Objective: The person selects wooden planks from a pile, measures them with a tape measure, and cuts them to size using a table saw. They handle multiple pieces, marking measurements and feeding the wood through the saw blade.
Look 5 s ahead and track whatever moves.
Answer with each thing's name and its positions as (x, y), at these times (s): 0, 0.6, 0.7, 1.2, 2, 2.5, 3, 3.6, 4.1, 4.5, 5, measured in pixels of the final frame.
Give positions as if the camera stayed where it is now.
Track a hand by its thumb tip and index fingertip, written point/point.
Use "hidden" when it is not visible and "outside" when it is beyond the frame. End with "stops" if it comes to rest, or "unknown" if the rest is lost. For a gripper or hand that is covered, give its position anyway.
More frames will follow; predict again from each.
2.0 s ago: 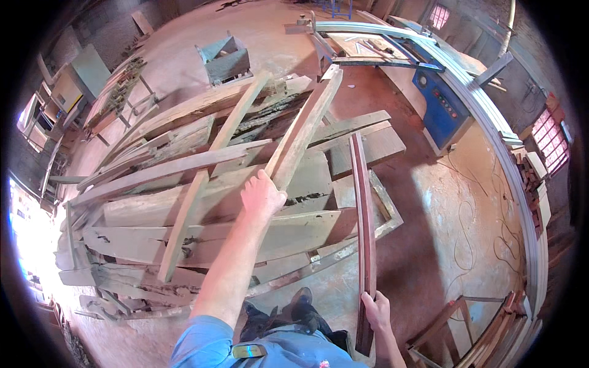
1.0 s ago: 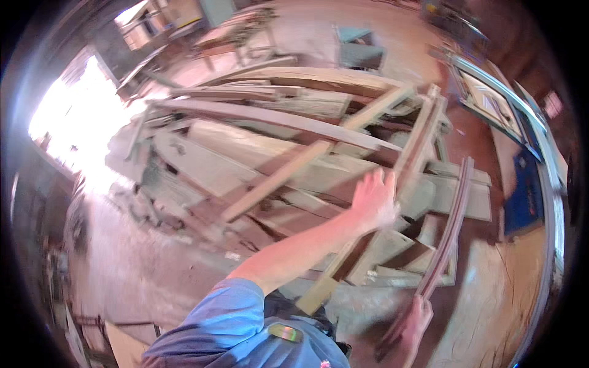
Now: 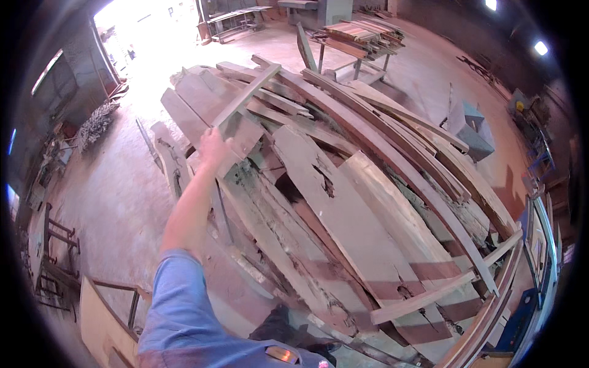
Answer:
short pale wooden batten: (245, 97) (238, 98) (241, 109) (244, 183) (239, 200) (236, 198) (421, 276) (486, 340) (487, 335) (495, 341) (500, 349)
medium grey-brown plank: (274, 98) (274, 98) (274, 98) (271, 98) (278, 98) (333, 186) (440, 276) (477, 330) (487, 329) (488, 343) (495, 328)
left hand: (230, 141)/(217, 130) (233, 133)/(228, 135) (236, 141)/(238, 147) (250, 258)/(257, 255) (248, 269)/(255, 266) (247, 268)/(251, 259) (341, 325)/(342, 307) (445, 365)/(435, 353) (457, 360)/(449, 351) (472, 363)/(464, 355) outside/(469, 367)
right hand: outside (489, 301)/(493, 296) (474, 259)/(479, 251) (298, 121)/(311, 108) (298, 123)/(316, 119) (373, 282)/(373, 269) outside/(399, 359) outside (476, 350)/(469, 348) (481, 361)/(488, 356) (485, 355)/(483, 349)

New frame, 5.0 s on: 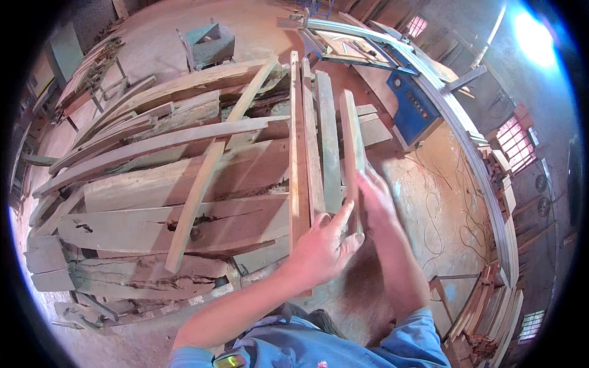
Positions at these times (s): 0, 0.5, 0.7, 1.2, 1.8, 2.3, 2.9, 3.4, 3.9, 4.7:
short pale wooden batten: (353, 152) (344, 115) (352, 111) hidden hidden hidden hidden hidden hidden hidden
left hand: (352, 238)/(339, 203) (226, 286)/(215, 269) (205, 304)/(197, 292) (169, 314)/(166, 302) (122, 337)/(122, 331) (108, 338)/(110, 333) (81, 321)/(83, 317) (59, 280)/(64, 278) (59, 272)/(64, 271) (59, 275)/(64, 274)
right hand: (355, 171)/(349, 169) (343, 165)/(344, 152) (367, 156)/(371, 145) (306, 151)/(308, 130) (112, 266)/(116, 251) (92, 263)/(98, 250) (79, 241)/(78, 217) (69, 239)/(66, 218) (67, 241)/(71, 223) (53, 260)/(49, 245)

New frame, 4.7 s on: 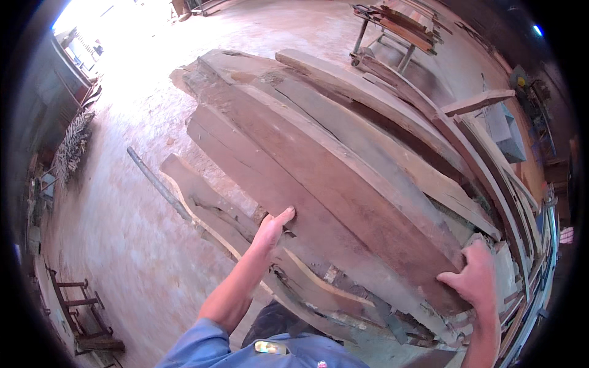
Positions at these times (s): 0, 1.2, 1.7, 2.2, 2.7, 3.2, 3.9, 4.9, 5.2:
wide thick brown board: (350, 189) (331, 222) (356, 248) (352, 247) (358, 244) (350, 249) (337, 221) (331, 261) (304, 307)
left hand: (291, 209)/(293, 210) (272, 205)/(284, 205) (269, 202)/(280, 201) (268, 202)/(275, 202) (266, 201)/(275, 200) (271, 206)/(282, 205) (279, 217)/(289, 226) (301, 275)/(308, 266) (259, 316)/(269, 301)
right hand: (442, 280)/(464, 262) (409, 311)/(430, 301) (444, 313)/(429, 318) (442, 297)/(426, 301) (433, 292)/(424, 301) (454, 310)/(446, 311) (463, 309)/(455, 306) (466, 310)/(457, 302) (461, 314)/(450, 304)

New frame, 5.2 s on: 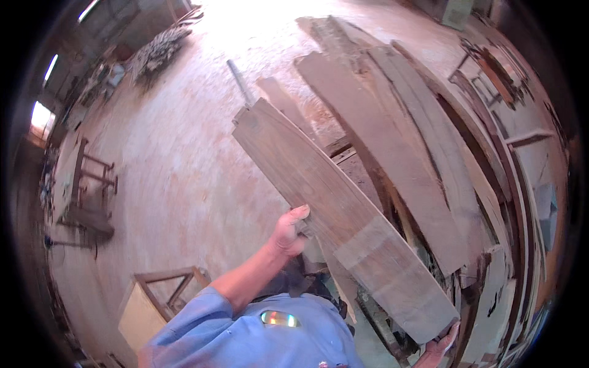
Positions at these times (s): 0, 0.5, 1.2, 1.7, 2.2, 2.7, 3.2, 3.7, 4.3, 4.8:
wide thick brown board: (345, 221) (274, 220) (187, 197) (154, 182) (120, 198) (108, 207) (93, 211) (75, 224) (82, 227) (80, 226)
left hand: (302, 209)/(316, 203) (206, 203)/(224, 193) (152, 219)/(159, 208) (135, 221)/(138, 210) (115, 232)/(118, 224) (108, 238)/(109, 234) (98, 237)/(100, 233) (94, 258)/(94, 256) (94, 256)/(94, 256) (90, 254)/(92, 256)
right hand: (459, 322)/(452, 310) (410, 283)/(417, 261) (199, 120)/(204, 117) (132, 113)/(137, 112) (85, 153)/(92, 150) (76, 175)/(81, 173) (62, 192)/(66, 189) (64, 219)/(65, 216) (73, 226)/(73, 222) (72, 223)/(71, 222)

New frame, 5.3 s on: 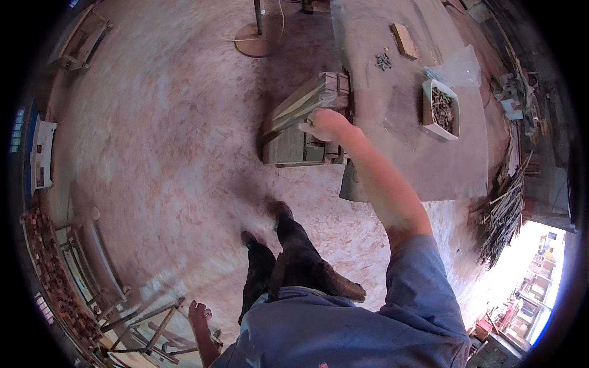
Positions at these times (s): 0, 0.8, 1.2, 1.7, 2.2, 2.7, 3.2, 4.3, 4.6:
left hand: (201, 305)/(195, 300) (213, 316)/(209, 315) outside outside outside outside outside outside outside
right hand: (300, 129)/(313, 125) (278, 284)/(280, 275) (289, 286)/(290, 272) (262, 306)/(260, 296) (228, 303)/(231, 299) (212, 341)/(215, 338) outside outside outside

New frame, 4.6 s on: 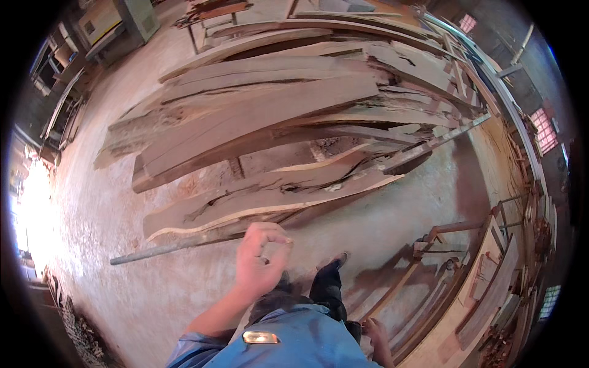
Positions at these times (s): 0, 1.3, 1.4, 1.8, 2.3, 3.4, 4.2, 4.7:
cigarette: (290, 242) (481, 115) (488, 112) hidden hidden (522, 113) (538, 130) (519, 112)
left hand: (286, 245)/(283, 242) (485, 119)/(482, 114) (495, 115)/(490, 110) (523, 126)/(518, 120) (539, 139)/(540, 136) (520, 110)/(522, 111) (542, 132)/(540, 129) (517, 113)/(519, 109)
right hand: (369, 319)/(365, 320) (432, 234)/(428, 237) (434, 232)/(429, 236) (442, 225)/(437, 229) (464, 210)/(460, 212) (485, 194)/(482, 196) (495, 186)/(492, 188) (501, 166)/(499, 168)

